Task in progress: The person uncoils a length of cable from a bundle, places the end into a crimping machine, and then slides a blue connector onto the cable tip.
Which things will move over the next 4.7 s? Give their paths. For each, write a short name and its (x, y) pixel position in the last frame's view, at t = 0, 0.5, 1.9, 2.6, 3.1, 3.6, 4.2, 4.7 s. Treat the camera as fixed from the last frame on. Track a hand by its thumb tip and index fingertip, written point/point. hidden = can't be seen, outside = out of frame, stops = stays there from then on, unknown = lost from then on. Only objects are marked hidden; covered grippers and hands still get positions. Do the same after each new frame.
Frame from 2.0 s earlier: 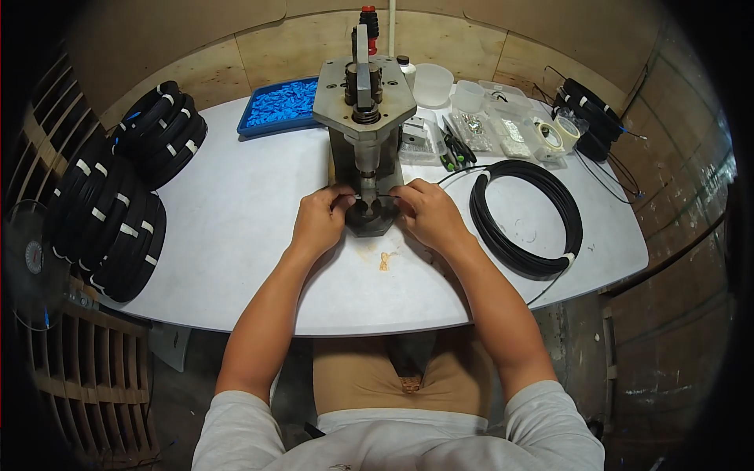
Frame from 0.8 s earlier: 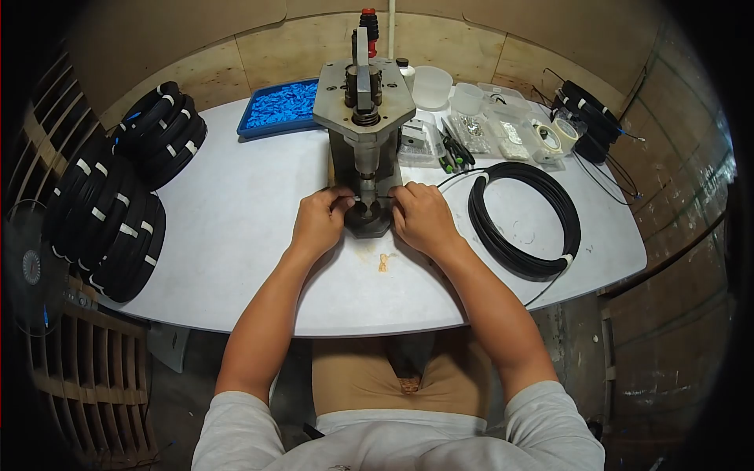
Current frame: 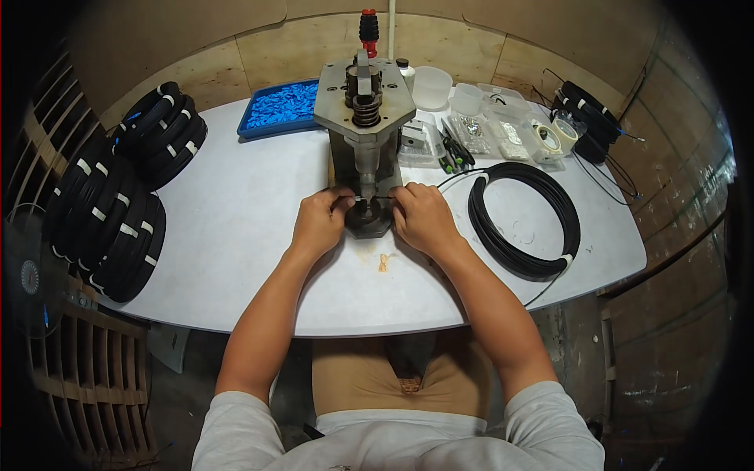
black cable with metal and white tip: (379, 198) (379, 198) (380, 194) (380, 195) (380, 197) (384, 211) (384, 217) (385, 218)
left hand: (347, 200)/(351, 195) (348, 201)/(351, 196) (346, 198)/(351, 192) (347, 198)/(351, 193) (347, 201)/(351, 196) (355, 216)/(356, 212) (357, 223)/(354, 219) (358, 222)/(354, 219)
right hand: (398, 207)/(395, 196) (398, 207)/(395, 196) (400, 206)/(394, 192) (400, 205)/(395, 193) (400, 205)/(396, 195) (404, 214)/(402, 209) (404, 222)/(403, 216) (404, 222)/(403, 214)

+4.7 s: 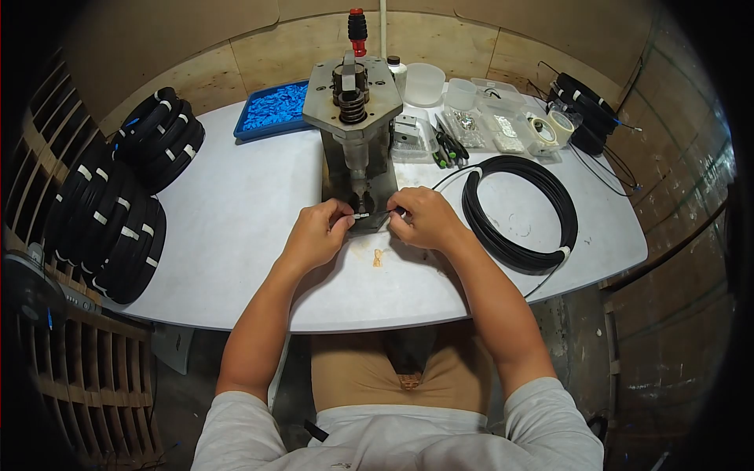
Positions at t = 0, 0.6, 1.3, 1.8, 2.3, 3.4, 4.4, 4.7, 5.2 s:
black cable with metal and white tip: (377, 213) (375, 211) (374, 212) (375, 212) (375, 212) (375, 209) (492, 94) (497, 77) (489, 89)
blue connector sleeve: hidden (396, 209) (396, 210) (397, 210) (397, 209) (396, 208) (486, 121) (496, 108) (489, 119)
left hand: (350, 219)/(347, 216) (347, 217)/(348, 214) (348, 218)/(347, 213) (349, 217)/(346, 212) (349, 217)/(346, 213) (349, 216)/(346, 212) (462, 150)/(460, 140) (489, 93)/(484, 90) (484, 104)/(481, 104)
right hand: (396, 217)/(395, 210) (392, 213)/(392, 209) (393, 216)/(392, 210) (392, 215)/(395, 210) (391, 215)/(394, 210) (390, 216)/(392, 207) (487, 101)/(481, 104) (495, 83)/(490, 90) (487, 96)/(483, 102)

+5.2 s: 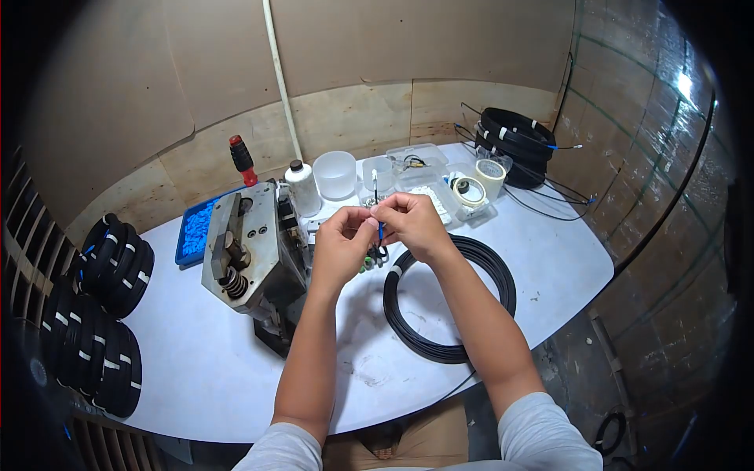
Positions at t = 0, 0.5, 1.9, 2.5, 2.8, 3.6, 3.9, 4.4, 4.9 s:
black cable with metal and white tip: (376, 197) (368, 219) (366, 231) (365, 232) (365, 232) (367, 223) stops
blue connector sleeve: (381, 232) hidden (375, 253) hidden hidden (369, 247) stops
left hand: (372, 219)/(371, 216) (371, 237)/(365, 229) (371, 244)/(368, 228) (371, 245)/(368, 227) (371, 244)/(369, 228) (362, 218)/(365, 219) stops
right hand: (373, 208)/(373, 213) (366, 221)/(366, 226) (365, 230)/(366, 233) (366, 231)/(366, 233) (365, 231)/(366, 233) (367, 225)/(359, 231) stops

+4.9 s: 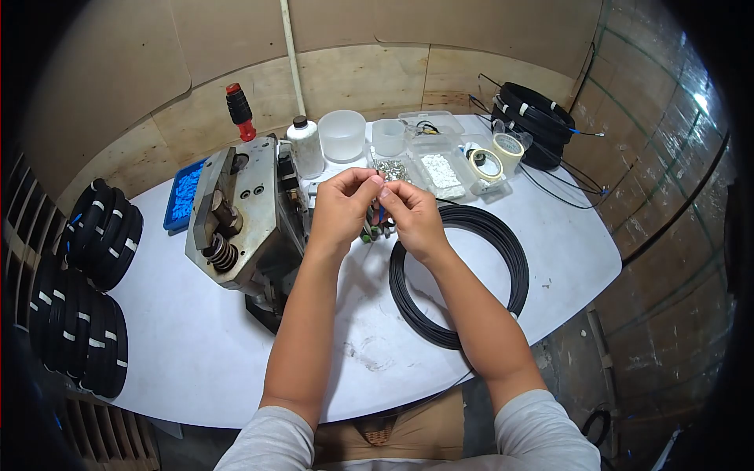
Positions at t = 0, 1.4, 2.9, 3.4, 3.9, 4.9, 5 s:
right hand: (378, 191)/(371, 196) (379, 198)/(372, 207) (379, 195)/(372, 202) (382, 193)/(379, 194) (383, 194)/(382, 199) stops

